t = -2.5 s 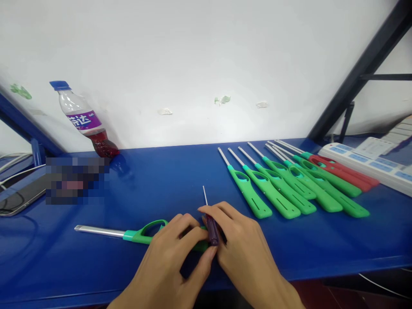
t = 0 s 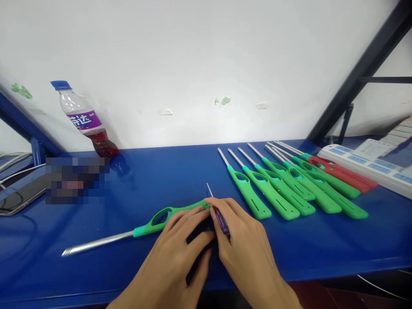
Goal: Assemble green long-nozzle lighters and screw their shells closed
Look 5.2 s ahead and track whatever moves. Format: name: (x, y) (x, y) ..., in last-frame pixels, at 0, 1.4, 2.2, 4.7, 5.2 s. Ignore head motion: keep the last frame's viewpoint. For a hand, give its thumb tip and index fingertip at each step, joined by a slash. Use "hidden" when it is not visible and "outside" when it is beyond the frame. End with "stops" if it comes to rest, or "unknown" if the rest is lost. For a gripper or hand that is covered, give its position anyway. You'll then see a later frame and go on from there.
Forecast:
green long-nozzle lighter: (154, 224) (163, 226) (156, 227) (161, 229) (161, 229)
purple-handled screwdriver: (218, 212) (242, 221) (231, 228) hidden hidden
left hand: (202, 244)/(223, 236) (194, 230)/(201, 219) (191, 224)/(208, 211) (198, 232)/(215, 217) (197, 233)/(215, 218)
right hand: (219, 213)/(204, 204) (220, 223)/(241, 247) (224, 224)/(218, 225) unknown

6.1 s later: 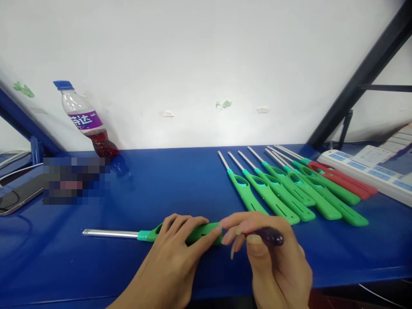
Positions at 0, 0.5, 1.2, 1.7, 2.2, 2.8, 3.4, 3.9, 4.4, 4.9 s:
purple-handled screwdriver: (254, 235) (251, 232) (248, 226) (240, 219) (229, 223) (234, 230) (236, 228) (238, 229) (237, 227) (234, 239)
left hand: (193, 246)/(223, 231) (196, 243)/(221, 239) (202, 242)/(224, 231) (201, 240)/(222, 230) (208, 247)/(225, 235) (207, 247)/(224, 235) (212, 249)/(225, 238) stops
right hand: (249, 233)/(239, 233) (261, 229)/(243, 225) (253, 221)/(239, 223) (235, 216)/(226, 220) (229, 226)/(221, 202) (233, 238)/(231, 219) (244, 230)/(238, 213) (248, 231)/(246, 220) (244, 232)/(244, 219) (242, 235)/(234, 243)

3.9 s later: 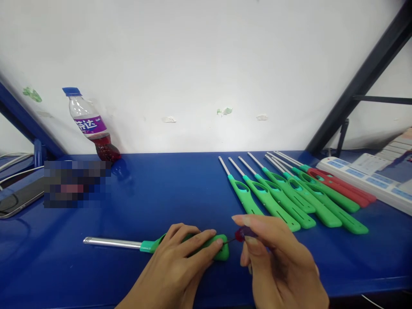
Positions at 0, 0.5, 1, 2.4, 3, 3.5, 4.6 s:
purple-handled screwdriver: (240, 235) (239, 234) (236, 245) (240, 250) (237, 240) stops
right hand: (249, 238)/(248, 226) (246, 238)/(247, 225) (244, 241)/(237, 249) (237, 248)/(235, 265) (244, 244)/(239, 245) (242, 239)/(238, 237) (236, 238)/(238, 233)

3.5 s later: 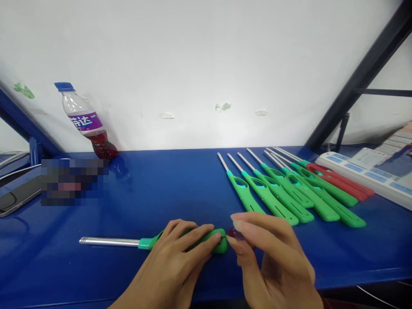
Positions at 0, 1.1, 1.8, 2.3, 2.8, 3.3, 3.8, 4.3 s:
purple-handled screwdriver: (233, 233) (234, 233) (234, 223) (235, 224) (236, 227) (238, 219) (235, 226) (237, 221)
right hand: (240, 234)/(235, 231) (234, 233)/(235, 227) (238, 229)/(240, 209) (231, 229)/(242, 207) (234, 228)/(247, 212) (238, 224)/(248, 200) (235, 229)/(243, 215) (235, 224)/(239, 206)

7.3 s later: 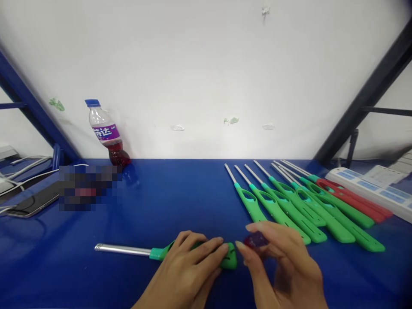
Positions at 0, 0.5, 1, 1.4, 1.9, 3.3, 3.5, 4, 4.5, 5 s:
purple-handled screwdriver: (249, 242) (250, 239) (251, 238) (283, 247) (245, 255) (243, 245) (243, 244) (262, 261) (266, 255) (268, 239)
left hand: (217, 259)/(230, 248) (217, 264)/(232, 250) (216, 264)/(233, 250) (215, 264)/(230, 246) (210, 259)/(227, 240) (211, 258)/(228, 241) (210, 258)/(228, 241) (208, 257)/(226, 247) (211, 259)/(225, 244) (210, 259)/(222, 241)
right hand: (245, 243)/(249, 231) (251, 243)/(257, 220) (249, 241)/(266, 214) (265, 244)/(257, 223) (228, 246)/(225, 247) (228, 237)/(227, 247) (228, 237)/(227, 247) (222, 235)/(233, 252) (241, 247)/(227, 248) (242, 241)/(228, 243)

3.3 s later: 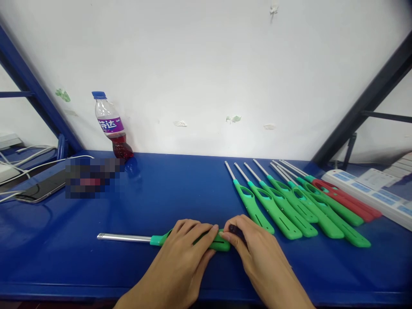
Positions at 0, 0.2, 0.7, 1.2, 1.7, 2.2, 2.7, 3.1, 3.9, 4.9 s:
green long-nozzle lighter: (169, 239) (169, 238) (169, 239) (169, 239) (169, 240) (170, 240) (168, 240) (169, 239) (167, 223) (188, 210)
purple-handled screwdriver: (239, 235) (240, 235) (257, 250) (261, 246) (264, 231) (229, 214) (205, 202) (220, 184) stops
left hand: (209, 246)/(226, 231) (208, 247)/(226, 231) (207, 245)/(224, 237) (209, 247)/(223, 234) (208, 247)/(221, 232) (208, 248)/(222, 232) (207, 247)/(223, 230) (207, 248)/(223, 231) (196, 227)/(211, 215) (167, 210)/(185, 208)
right hand: (226, 229)/(225, 238) (226, 229)/(225, 237) (221, 226)/(230, 242) (238, 239)/(225, 239) (239, 233)/(226, 234) (183, 214)/(186, 204) (182, 210)/(186, 202) (201, 189)/(202, 179) (218, 219)/(227, 241) (237, 206)/(230, 204)

